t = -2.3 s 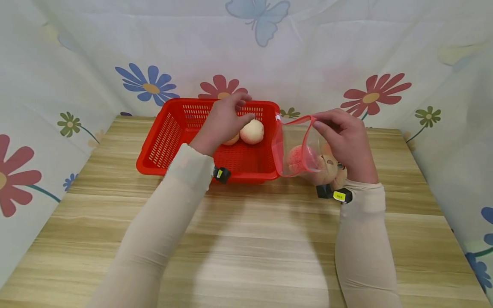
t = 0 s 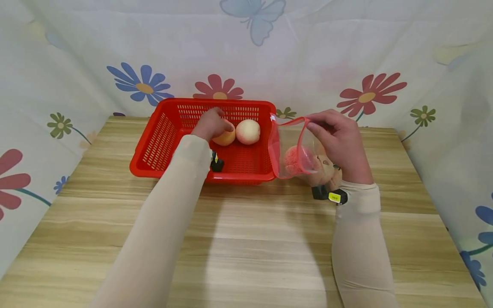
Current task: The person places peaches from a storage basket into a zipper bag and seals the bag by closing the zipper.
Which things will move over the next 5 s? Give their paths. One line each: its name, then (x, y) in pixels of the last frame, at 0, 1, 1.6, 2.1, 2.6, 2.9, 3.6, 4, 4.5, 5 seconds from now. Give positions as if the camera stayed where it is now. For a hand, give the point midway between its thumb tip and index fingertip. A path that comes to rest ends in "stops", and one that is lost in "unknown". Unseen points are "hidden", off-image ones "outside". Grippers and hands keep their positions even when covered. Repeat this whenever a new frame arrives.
yellow and pink peach: (224, 133) (221, 134) (218, 131) (222, 125) (232, 126) (237, 131) (248, 137) (256, 139) (266, 143) (275, 148)
left hand: (225, 122) (222, 127) (218, 124) (222, 118) (231, 120) (235, 125) (243, 133) (251, 134) (259, 140) (270, 146)

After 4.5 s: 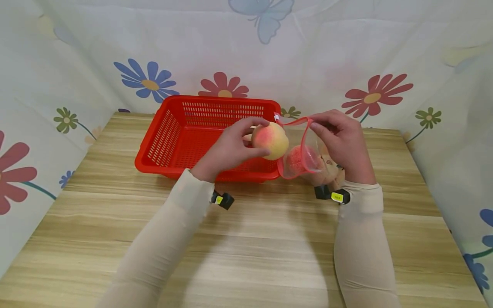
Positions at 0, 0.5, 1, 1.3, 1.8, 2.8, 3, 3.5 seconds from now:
yellow and pink peach: (271, 141) (280, 146) (291, 149) (300, 160) (300, 160) (300, 160) (303, 130) (338, 138)
clear bag with red zipper: (308, 154) (309, 154) (309, 154) (310, 155) (308, 154) (315, 156) (322, 155) (349, 143)
left hand: (264, 139) (276, 145) (288, 149) (288, 146) (279, 127) (276, 123) (279, 112) (307, 88)
right hand: (304, 122) (304, 123) (303, 123) (303, 123) (303, 123) (315, 179) (347, 161) (421, 132)

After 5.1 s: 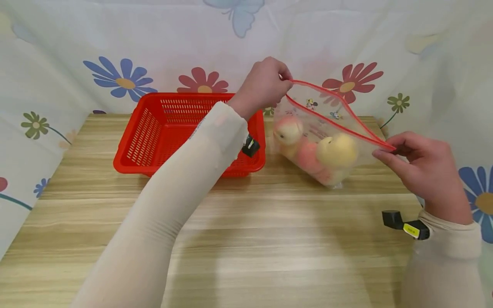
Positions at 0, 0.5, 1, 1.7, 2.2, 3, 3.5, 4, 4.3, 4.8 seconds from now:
yellow and pink peach: (338, 151) (346, 147) (353, 148) (304, 173) (304, 173) (303, 163) (310, 152) (284, 151) stops
clear bag with red zipper: (325, 137) (329, 135) (335, 137) (309, 152) (304, 150) (305, 146) (326, 144) (305, 142) (301, 144) (301, 145)
left hand: (288, 87) (289, 93) (293, 96) (288, 99) (280, 101) (265, 128) (275, 116) (258, 117) (255, 118) (247, 115)

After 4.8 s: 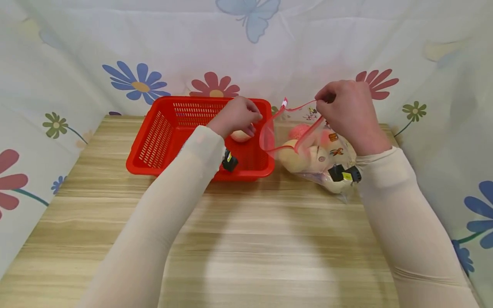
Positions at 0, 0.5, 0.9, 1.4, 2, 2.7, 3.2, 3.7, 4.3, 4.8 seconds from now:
pale cream peach: (242, 131) (242, 131) (242, 131) (243, 128) (241, 130) (243, 124) (241, 124) (242, 124) (253, 130) (267, 137)
left hand: (257, 120) (244, 117) (241, 119) (244, 124) (243, 126) (246, 119) (245, 116) (246, 114) (258, 117) (270, 124)

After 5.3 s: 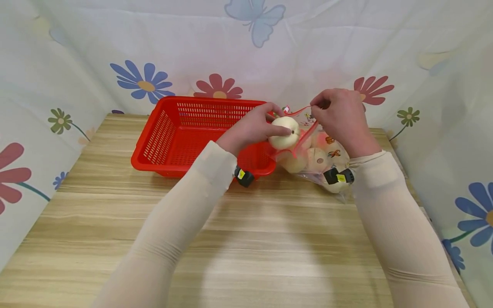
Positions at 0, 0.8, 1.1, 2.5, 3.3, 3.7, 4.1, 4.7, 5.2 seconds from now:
yellow and pink peach: (293, 159) (293, 159) (293, 159) (293, 159) (326, 149) (343, 149) (361, 158) (355, 152) (353, 151)
pale cream peach: (283, 133) hidden hidden hidden (320, 130) (322, 136) (325, 145) stops
clear bag with red zipper: (310, 152) (310, 152) (311, 153) (309, 148) (325, 140) (333, 143) stops
left hand: (281, 126) (276, 115) (284, 118) (273, 119) (281, 107) (288, 107) (295, 110) (293, 105) (293, 104)
right hand: (307, 109) (307, 109) (306, 110) (301, 174) (365, 142) (390, 125) (405, 127) (396, 121) (374, 112)

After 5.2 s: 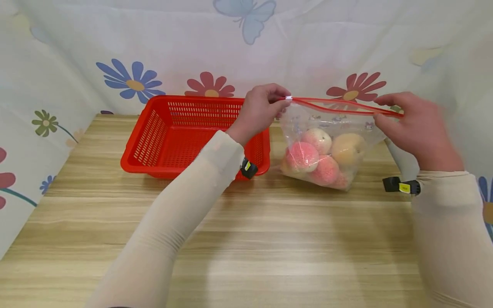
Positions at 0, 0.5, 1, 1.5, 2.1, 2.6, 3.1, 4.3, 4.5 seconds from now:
left hand: (285, 102) (284, 101) (282, 102) (282, 104) (279, 105) (278, 105) stops
right hand: (367, 109) (294, 102) (282, 102) (285, 105) (292, 108) (299, 109) (305, 111) (326, 114) (331, 115)

